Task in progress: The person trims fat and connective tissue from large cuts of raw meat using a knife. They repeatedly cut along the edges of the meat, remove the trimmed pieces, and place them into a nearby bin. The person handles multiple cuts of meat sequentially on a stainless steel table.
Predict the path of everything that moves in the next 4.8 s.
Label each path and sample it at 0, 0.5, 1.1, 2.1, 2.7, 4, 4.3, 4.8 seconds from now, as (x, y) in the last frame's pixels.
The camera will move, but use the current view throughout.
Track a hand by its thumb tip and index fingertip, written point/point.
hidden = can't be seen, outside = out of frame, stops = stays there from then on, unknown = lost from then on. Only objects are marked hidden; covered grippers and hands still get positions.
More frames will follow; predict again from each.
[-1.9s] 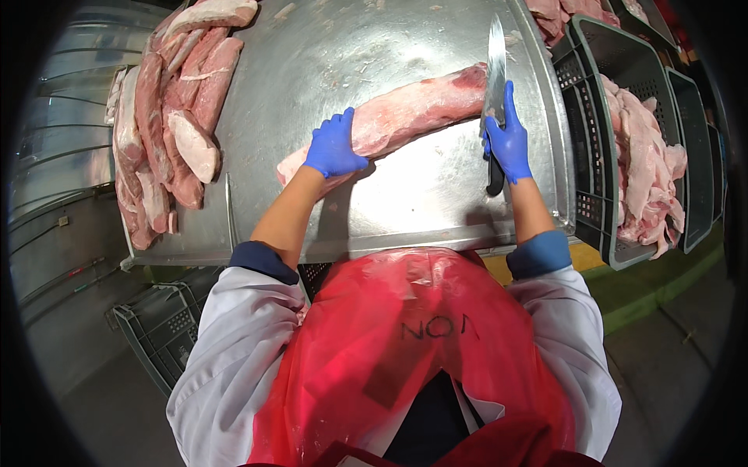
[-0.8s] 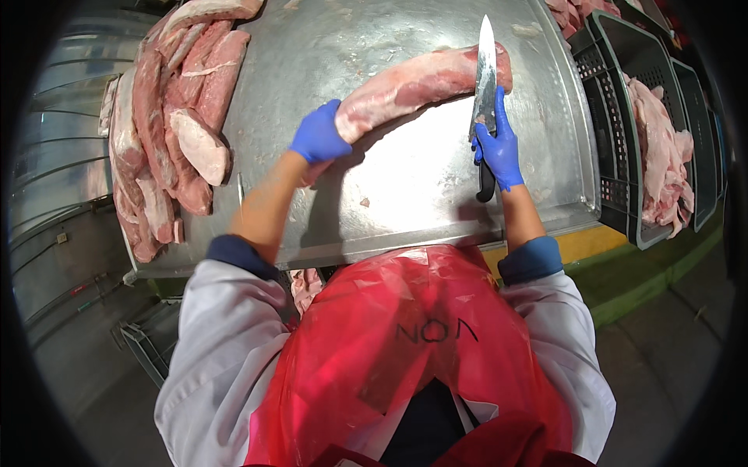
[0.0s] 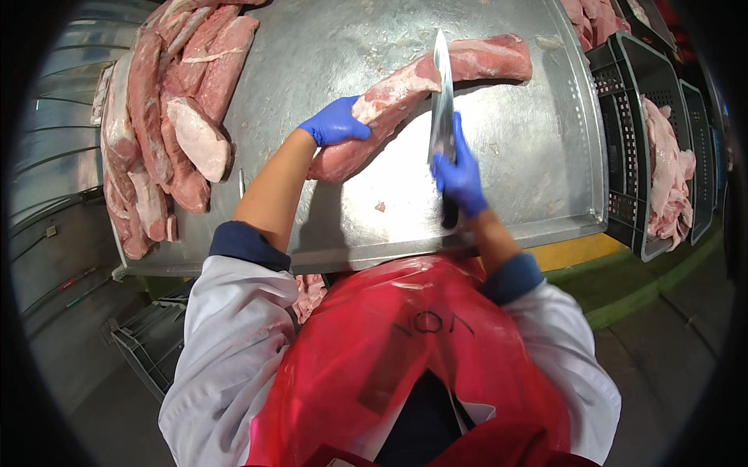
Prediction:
large black-handled knife: (443, 123) (434, 109) (526, 146) (467, 101) (365, 83) (516, 90) (521, 66) (512, 91)
thin reddish meat trimming: hidden hidden hidden hidden (365, 99) (257, 330) hidden hidden
left hand: (369, 132)/(375, 109) (373, 134)/(378, 108) (413, 126)/(417, 107) (391, 105)/(386, 110) (394, 80)/(391, 86) (233, 351)/(244, 350) (275, 255)/(254, 242) (399, 122)/(393, 84)
right hand: (437, 153)/(456, 113) (429, 124)/(444, 83) (521, 179)/(540, 138) (476, 124)/(477, 79) (416, 154)/(409, 133) (512, 106)/(529, 77) (517, 78)/(536, 48) (507, 104)/(526, 75)

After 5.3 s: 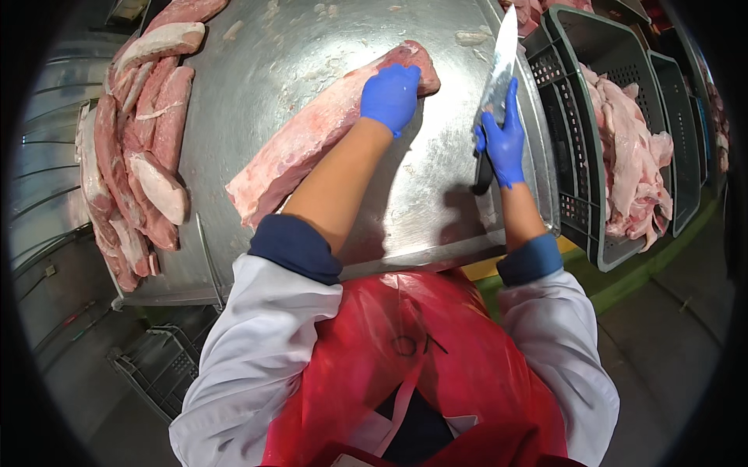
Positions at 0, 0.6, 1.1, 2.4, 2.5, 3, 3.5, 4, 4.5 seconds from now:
large black-handled knife: (494, 96) (413, 119) (390, 132) (419, 143) (391, 122) (332, 103) (319, 184) (283, 187) (343, 243)
pale strip of connective tissue: hidden hidden hidden hidden hidden (333, 114) (305, 132) (283, 143) (220, 197)
left hand: (416, 95)/(407, 80) (390, 71)/(383, 77) (382, 56)/(372, 59) (258, 134)/(243, 106) (321, 143)/(310, 119) (359, 120)/(351, 109) (352, 106)/(337, 97) (337, 109)/(315, 93) (226, 213)/(222, 202)
right hand: (483, 112)/(512, 84) (414, 135)/(419, 96) (396, 151)/(394, 112) (427, 172)/(431, 131) (394, 146)/(399, 103) (359, 161)/(357, 148) (311, 188)/(307, 152) (285, 202)/(282, 166) (349, 243)/(324, 215)

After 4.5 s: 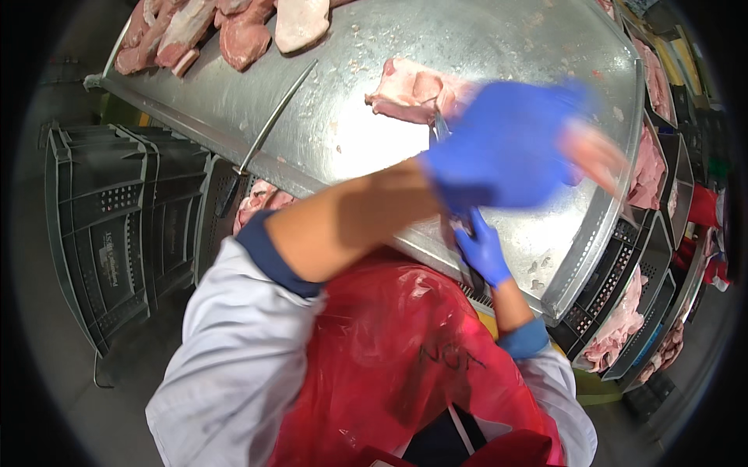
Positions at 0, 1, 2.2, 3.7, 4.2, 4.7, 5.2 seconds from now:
large black-handled knife: (459, 224) (426, 107) (486, 235) (438, 131) (427, 134) (487, 116) (411, 139)
long pork loin: (430, 96) (430, 96) (430, 96) (430, 96) (430, 96) (466, 108) (479, 114)
pale strip of connective tissue: (594, 158) (417, 90) (621, 163) hidden hidden hidden hidden
left hand: (547, 150)/(570, 149) (419, 91)/(417, 94) (627, 157)/(632, 162) (330, 252)/(323, 230) (299, 207)/(295, 187) (396, 130)/(391, 112) (381, 119)/(380, 118)
right hand: (460, 227)/(469, 191) (417, 121)/(442, 93) (486, 237)/(507, 204) (466, 148)/(445, 119) (452, 162)/(441, 124) (477, 139)/(499, 103) (427, 162)/(419, 120)

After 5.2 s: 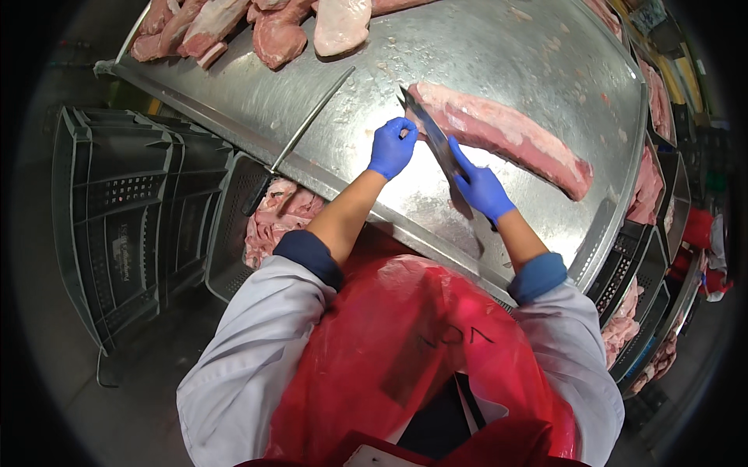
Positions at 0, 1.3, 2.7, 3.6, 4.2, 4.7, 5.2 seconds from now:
large black-handled knife: (442, 152) (582, 221) (545, 213) (570, 187) (540, 199) (531, 174) (529, 201)
long pork loin: (503, 132) (503, 132) (479, 159) (455, 136) stops
left hand: (415, 131)/(414, 129) (358, 157)/(352, 116) (460, 175)/(478, 136) (555, 150)/(542, 144) (557, 140)/(547, 138) (568, 142)/(558, 139) (569, 124)/(560, 120)
right hand: (455, 174)/(452, 135) (578, 234)/(590, 208) (541, 221)/(558, 201) (564, 193)/(582, 183) (536, 217)/(547, 184) (532, 187)/(543, 153) (529, 218)/(537, 182)

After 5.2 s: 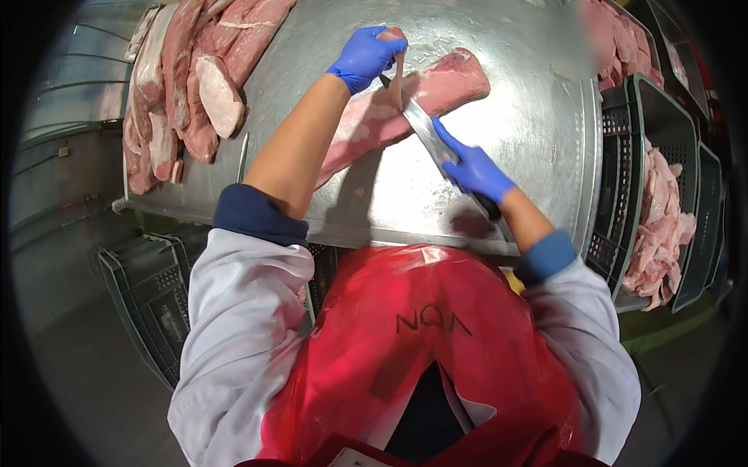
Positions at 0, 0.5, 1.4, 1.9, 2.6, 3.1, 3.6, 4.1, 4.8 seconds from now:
large black-handled knife: (435, 145) (409, 132) (400, 159) (373, 144) (334, 155) (356, 96) (318, 159) (296, 156) (253, 173)
long wide strip of fat: (397, 64) (392, 71) (344, 93) (339, 98) (289, 106) (274, 124) (274, 137) (264, 147) (162, 173)
left hand: (408, 43)/(405, 46) (410, 40)/(408, 45) (348, 17)/(354, 25) (349, 13)/(352, 21) (267, 1)/(264, 3) (278, 140)/(271, 104) (278, 121)/(277, 105) (270, 116)/(271, 109) (136, 98)/(136, 86)
right hand: (444, 162)/(435, 121) (410, 132)/(404, 92) (413, 175)/(401, 136) (383, 152)/(368, 113) (335, 169)/(340, 131) (365, 110)/(360, 74) (319, 166)/(316, 132) (297, 161)/(288, 128) (253, 180)/(242, 145)

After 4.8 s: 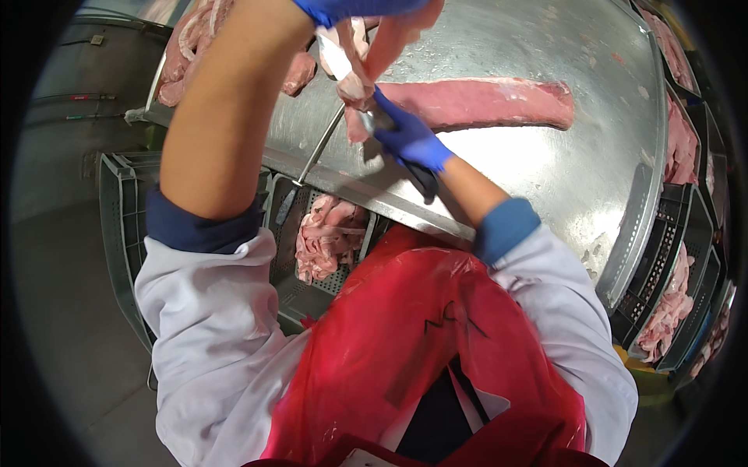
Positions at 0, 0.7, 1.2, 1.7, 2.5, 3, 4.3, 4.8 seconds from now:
large black-handled knife: (380, 126) (585, 229) (544, 185) (551, 189) (597, 268) (600, 292) (563, 171) (553, 96)
long pork loin: (453, 103) (453, 103) (453, 103) (453, 103) (453, 103) (453, 103) (453, 103) (472, 123)
long wide strip of fat: (365, 56) (502, 168) (495, 215) (495, 185) (726, 221) hidden hidden hidden
left hand: outside (496, 192)/(497, 165) (527, 218)/(520, 208) (491, 194)/(483, 189) unknown
right hand: (379, 133)/(375, 90) (584, 243)/(594, 219) (556, 215)/(556, 190) (564, 208)/(562, 181) (593, 292)/(592, 272) (590, 312)/(596, 295) (561, 203)/(567, 177) (549, 102)/(548, 101)

